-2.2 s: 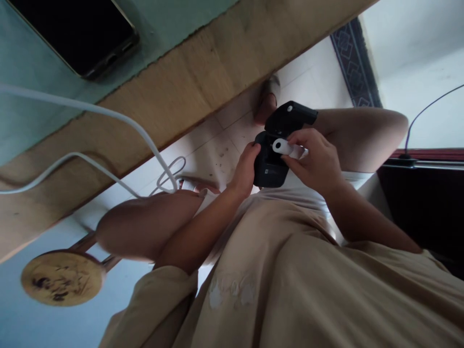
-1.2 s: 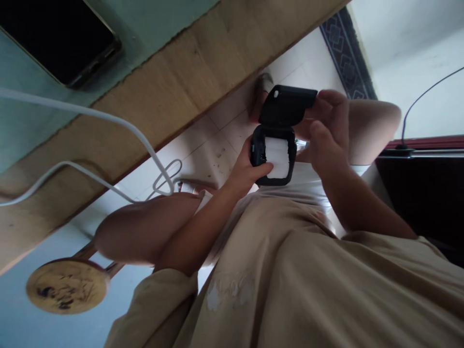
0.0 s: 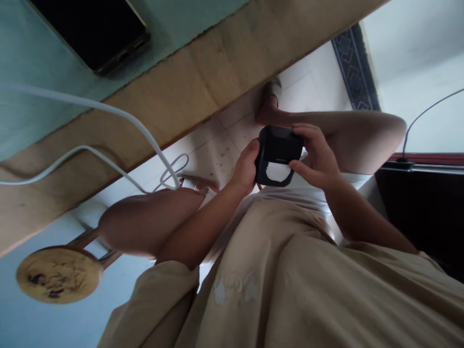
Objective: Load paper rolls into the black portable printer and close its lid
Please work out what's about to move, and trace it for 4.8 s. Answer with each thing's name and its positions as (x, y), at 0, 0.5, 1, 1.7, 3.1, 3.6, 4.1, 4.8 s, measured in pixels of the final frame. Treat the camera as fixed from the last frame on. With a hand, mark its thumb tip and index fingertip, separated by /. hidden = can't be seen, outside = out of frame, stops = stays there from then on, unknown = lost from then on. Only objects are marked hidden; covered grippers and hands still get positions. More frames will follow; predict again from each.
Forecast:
white paper roll with narrow core: (278, 171) (277, 152) (278, 157) (346, 84) (231, 24) stops
white paper roll with wide core: hidden outside outside outside (369, 103) (285, 148) (284, 159) (278, 178)
left hand: (259, 137)/(268, 144) (252, 133)/(269, 142) (253, 139)/(267, 147) (249, 137)/(266, 146) (251, 137)/(267, 149) (263, 140)/(268, 145) (285, 167)/(271, 141) (261, 142)/(269, 143)
right hand: (286, 164)/(291, 131) (303, 142)/(311, 127) (275, 158)/(274, 148) (303, 107)/(316, 85) (352, 109)/(375, 72) (286, 156)/(288, 153) unknown

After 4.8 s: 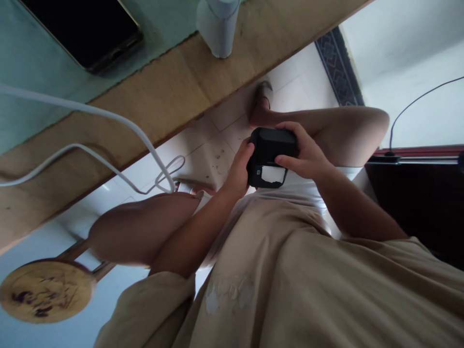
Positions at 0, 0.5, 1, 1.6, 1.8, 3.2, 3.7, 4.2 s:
white paper roll with narrow core: (219, 25) (219, 25) (219, 25) (219, 25) (219, 25) hidden (287, 137) (276, 144)
white paper roll with wide core: (273, 174) (273, 171) (271, 151) (304, 142) (320, 119) hidden hidden hidden
left hand: (254, 139)/(262, 140) (249, 137)/(259, 142) (256, 139)/(258, 145) (258, 142)/(258, 147) (255, 140)/(256, 146) (249, 137)/(253, 143) (260, 140)/(257, 140) (263, 140)/(259, 139)
right hand: (271, 160)/(274, 129) (278, 164)/(283, 130) (285, 135)/(286, 134) (298, 143)/(294, 130) (308, 120)/(305, 116) unknown

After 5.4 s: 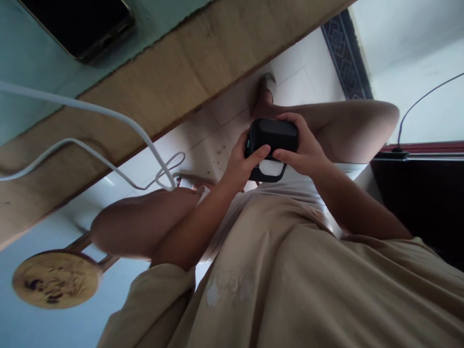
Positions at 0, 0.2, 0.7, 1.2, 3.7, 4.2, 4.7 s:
black portable printer: (270, 148) (273, 149) (272, 150) (272, 150) (265, 146) (262, 129) (258, 143)
white paper roll with narrow core: (270, 167) (275, 164) (272, 164) (278, 146) (206, 20) stops
right hand: (270, 154)/(273, 120) (286, 146)/(284, 112) (279, 161)/(283, 121) (281, 139)/(282, 139) unknown

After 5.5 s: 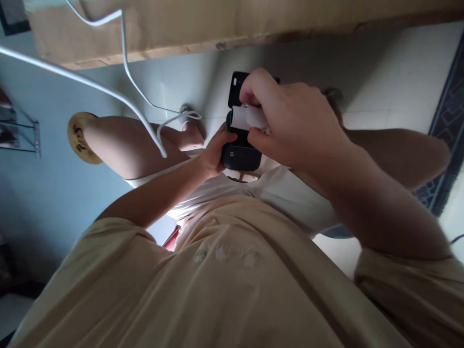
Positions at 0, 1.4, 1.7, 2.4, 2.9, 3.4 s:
black portable printer: (243, 143) (235, 124) (236, 124) (236, 129) (238, 128) (237, 124)
white paper roll with wide core: (249, 118) (236, 122) (240, 129) (234, 143) stops
left hand: (238, 130)/(241, 126) (233, 131)/(232, 118) (235, 138)/(235, 115) (221, 110)/(232, 114) (222, 109)/(232, 113) (224, 109)/(235, 116)
right hand: (262, 130)/(242, 102) (237, 117)/(243, 122) (256, 89)/(263, 66) (232, 129)/(237, 104) (241, 130)/(242, 103) (243, 126)/(239, 104)

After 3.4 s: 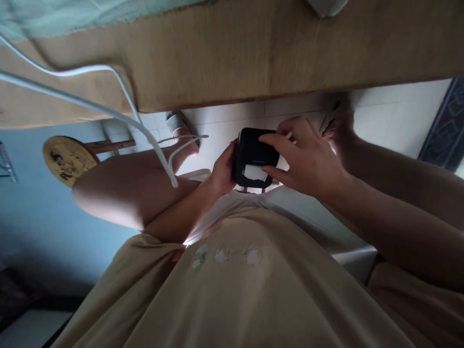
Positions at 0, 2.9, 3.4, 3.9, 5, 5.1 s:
black portable printer: (256, 158) (258, 159) (263, 162) (264, 163) (268, 164) (268, 165)
white paper roll with narrow core: (327, 6) (343, 151) (277, 151) (270, 152) (267, 181) (267, 181)
left hand: (238, 139)/(249, 143) (246, 145)/(249, 143) (255, 145)/(257, 144) (256, 145)/(258, 146) (266, 176)/(259, 144) (265, 176)/(260, 144)
right hand: (266, 164)/(258, 138) (291, 179)/(311, 126) (281, 159)/(262, 143) (284, 154)/(267, 146) (298, 139)/(291, 118) (277, 156)/(273, 130)

